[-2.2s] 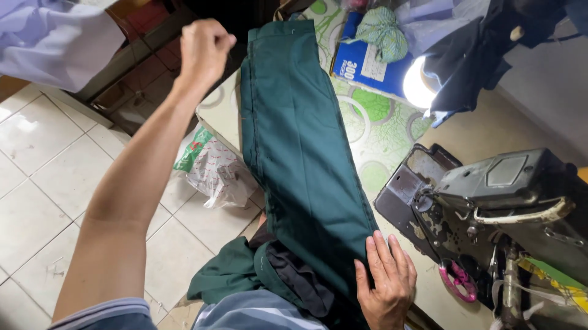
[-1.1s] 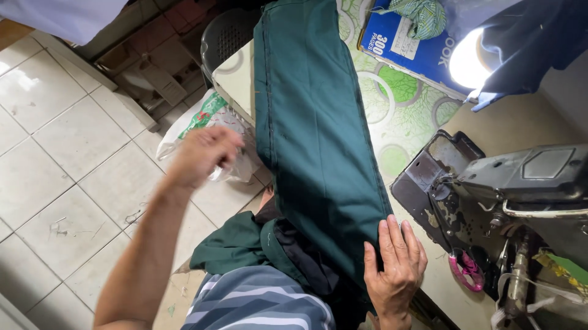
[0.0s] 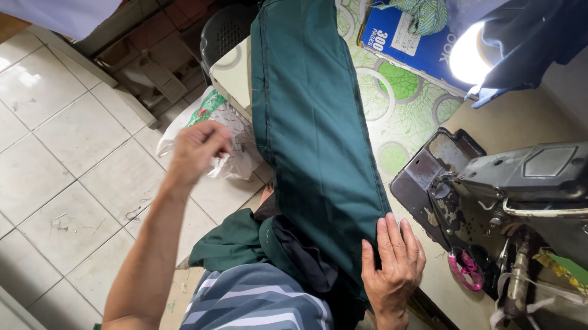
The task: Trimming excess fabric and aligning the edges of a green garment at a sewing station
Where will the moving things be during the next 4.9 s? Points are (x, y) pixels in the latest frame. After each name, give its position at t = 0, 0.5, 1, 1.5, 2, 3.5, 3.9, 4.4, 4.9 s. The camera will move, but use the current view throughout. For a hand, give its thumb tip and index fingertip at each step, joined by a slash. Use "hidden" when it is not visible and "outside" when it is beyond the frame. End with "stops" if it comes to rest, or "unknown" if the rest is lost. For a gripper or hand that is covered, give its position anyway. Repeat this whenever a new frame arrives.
dark green trousers: (318, 147) (320, 149) (330, 163) (331, 156) (336, 161) (340, 183) (353, 187) (352, 171) (348, 197)
left hand: (227, 132)/(230, 140) (284, 131)/(282, 127) (358, 121)/(355, 110) (356, 115)/(347, 100) (363, 114)/(355, 110) (368, 153)/(360, 136) (370, 155)/(367, 151) (362, 120)/(358, 122) (371, 174)/(371, 155)
right hand: (366, 239)/(380, 221) (365, 240)/(380, 220) (378, 232)/(384, 219) (382, 230)/(388, 219) (385, 231)/(389, 219) (387, 234)/(392, 225) stops

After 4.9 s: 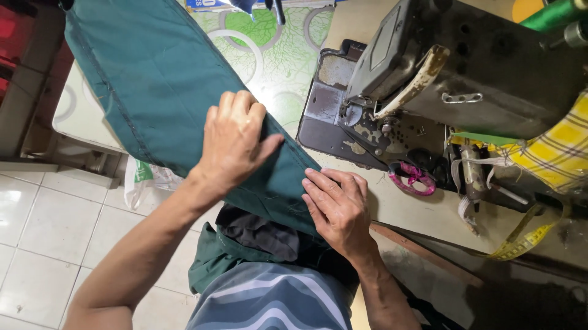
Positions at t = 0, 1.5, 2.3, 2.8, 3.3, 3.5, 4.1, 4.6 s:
dark green trousers: (253, 174) (240, 154) (250, 151) (264, 175) (235, 147) (233, 145) stops
pink-handled scissors: (392, 168) (392, 168) (392, 168) (389, 164) (395, 181) (354, 242) (334, 245) (333, 244)
left hand: (272, 136)/(256, 119) (244, 83)/(245, 56) (246, 86)/(244, 58) (273, 140)/(277, 137) (296, 187)/(300, 186) stops
right hand: (300, 193)/(302, 181) (283, 183)/(288, 171) (332, 180)/(339, 186) (409, 177)/(411, 156) (401, 203)/(408, 187) (355, 259)/(361, 239) (336, 260)/(348, 258) (335, 258)/(348, 254)

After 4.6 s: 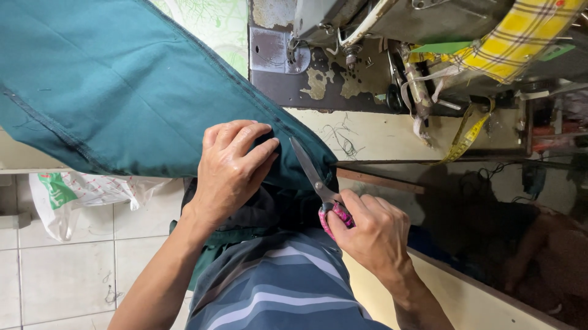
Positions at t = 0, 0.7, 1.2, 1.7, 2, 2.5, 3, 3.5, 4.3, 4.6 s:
dark green trousers: (188, 117) (191, 119) (188, 117) (197, 118) (191, 119) (196, 121) (191, 120) (199, 122) (189, 126) (180, 129)
pink-handled scissors: (325, 193) (328, 184) (372, 98) (379, 103) (379, 103) (375, 106) (379, 145) (338, 191) (339, 213) (347, 218)
left hand: (275, 148)/(276, 143) (275, 150)/(278, 144) (268, 116)/(276, 94) (268, 118)/(271, 114) (267, 119)/(273, 113) (298, 145)/(293, 137) (276, 138)/(268, 139) (287, 135)/(280, 138) (261, 152)/(269, 148) (259, 152)/(242, 155)
right hand: (330, 206)/(341, 197) (334, 200)/(343, 188) (355, 128)/(349, 121) (360, 149)/(352, 141) (371, 158)/(372, 161) (388, 136)/(389, 113) (381, 168)/(387, 149) (347, 199)/(354, 185) (353, 224)/(348, 215) (351, 224)/(349, 218)

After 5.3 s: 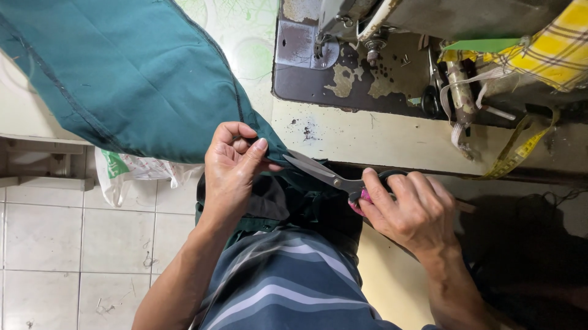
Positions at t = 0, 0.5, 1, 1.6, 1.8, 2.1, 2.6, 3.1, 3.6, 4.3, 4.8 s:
dark green trousers: (193, 115) (191, 115) (180, 112) (190, 112) (190, 113) (181, 116) (163, 111) (157, 110) (158, 111) (158, 115) (167, 118)
pink-handled scissors: (347, 185) (340, 182) (353, 99) (370, 120) stops
left hand: (261, 141)/(252, 136) (260, 142)/(253, 132) (263, 153)/(229, 109) (275, 152)/(247, 106) (268, 148)/(242, 108) (259, 154)/(233, 118) (238, 114)/(211, 100) (228, 115)/(210, 109) (229, 115)/(211, 109) (226, 117)/(208, 112) (238, 132)/(221, 123)
right hand: (365, 189)/(369, 176) (362, 183)/(365, 170) (345, 128)/(346, 114) (395, 103)/(410, 142) (303, 143)/(313, 128) (334, 109)/(340, 134) (264, 167)/(275, 138) (270, 130)/(271, 140) (267, 140)/(271, 139) (262, 147)/(268, 143) (293, 146)/(297, 147)

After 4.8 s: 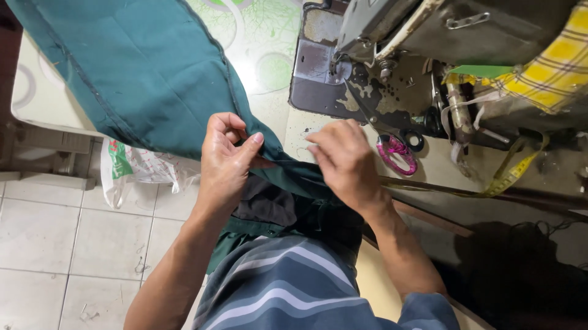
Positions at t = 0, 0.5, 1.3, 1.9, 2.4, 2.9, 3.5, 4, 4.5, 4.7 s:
dark green trousers: (193, 115) (196, 116) (197, 117) (196, 112) (200, 107) (194, 103) (187, 99) (216, 135) (221, 139) (230, 145)
pink-handled scissors: (380, 128) (391, 135) (364, 157) (393, 112) stops
left hand: (257, 133)/(241, 124) (269, 144)/(248, 128) (271, 144)/(251, 130) (262, 130)/(239, 112) (257, 105)/(241, 98) (256, 106)/(239, 97) (266, 114)/(249, 96) (207, 58)/(185, 12) (218, 55)/(203, 47) (237, 74)/(222, 68)
right hand: (308, 149)/(312, 150) (339, 112)/(350, 104) (294, 150)/(300, 158) (292, 168)/(292, 152) (303, 187)/(300, 190) (291, 175)/(302, 169) (279, 148)/(288, 126) (334, 185)/(338, 197) (343, 198)/(344, 205) (342, 198)/(342, 205)

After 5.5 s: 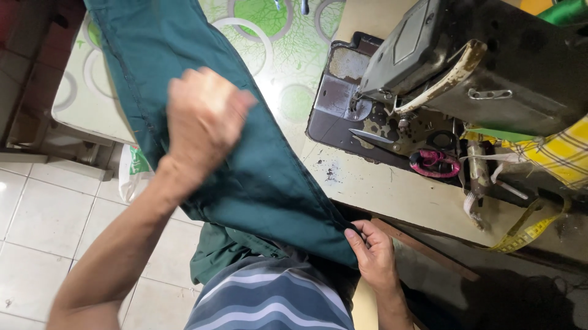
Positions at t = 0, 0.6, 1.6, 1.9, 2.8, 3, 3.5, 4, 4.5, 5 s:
dark green trousers: (250, 165) (255, 179) (264, 178) (242, 162) (255, 199) (257, 196) (254, 158) (247, 153) (252, 149) (264, 158)
left hand: (253, 103)/(237, 106) (279, 128)/(266, 129) (260, 132)/(259, 116) (191, 25)/(186, 32) (103, 199)/(115, 184) (110, 150)/(68, 128) outside/(103, 20) (99, 2)/(119, 18) (114, 17)/(126, 18) (255, 125)/(247, 125)
right hand: (348, 231)/(346, 233) (347, 229)/(346, 235) (348, 227)/(352, 239) (344, 240)/(352, 235) (424, 246)/(424, 238) (422, 222)/(426, 227) (395, 237)/(390, 234) (358, 234)/(352, 230) stops

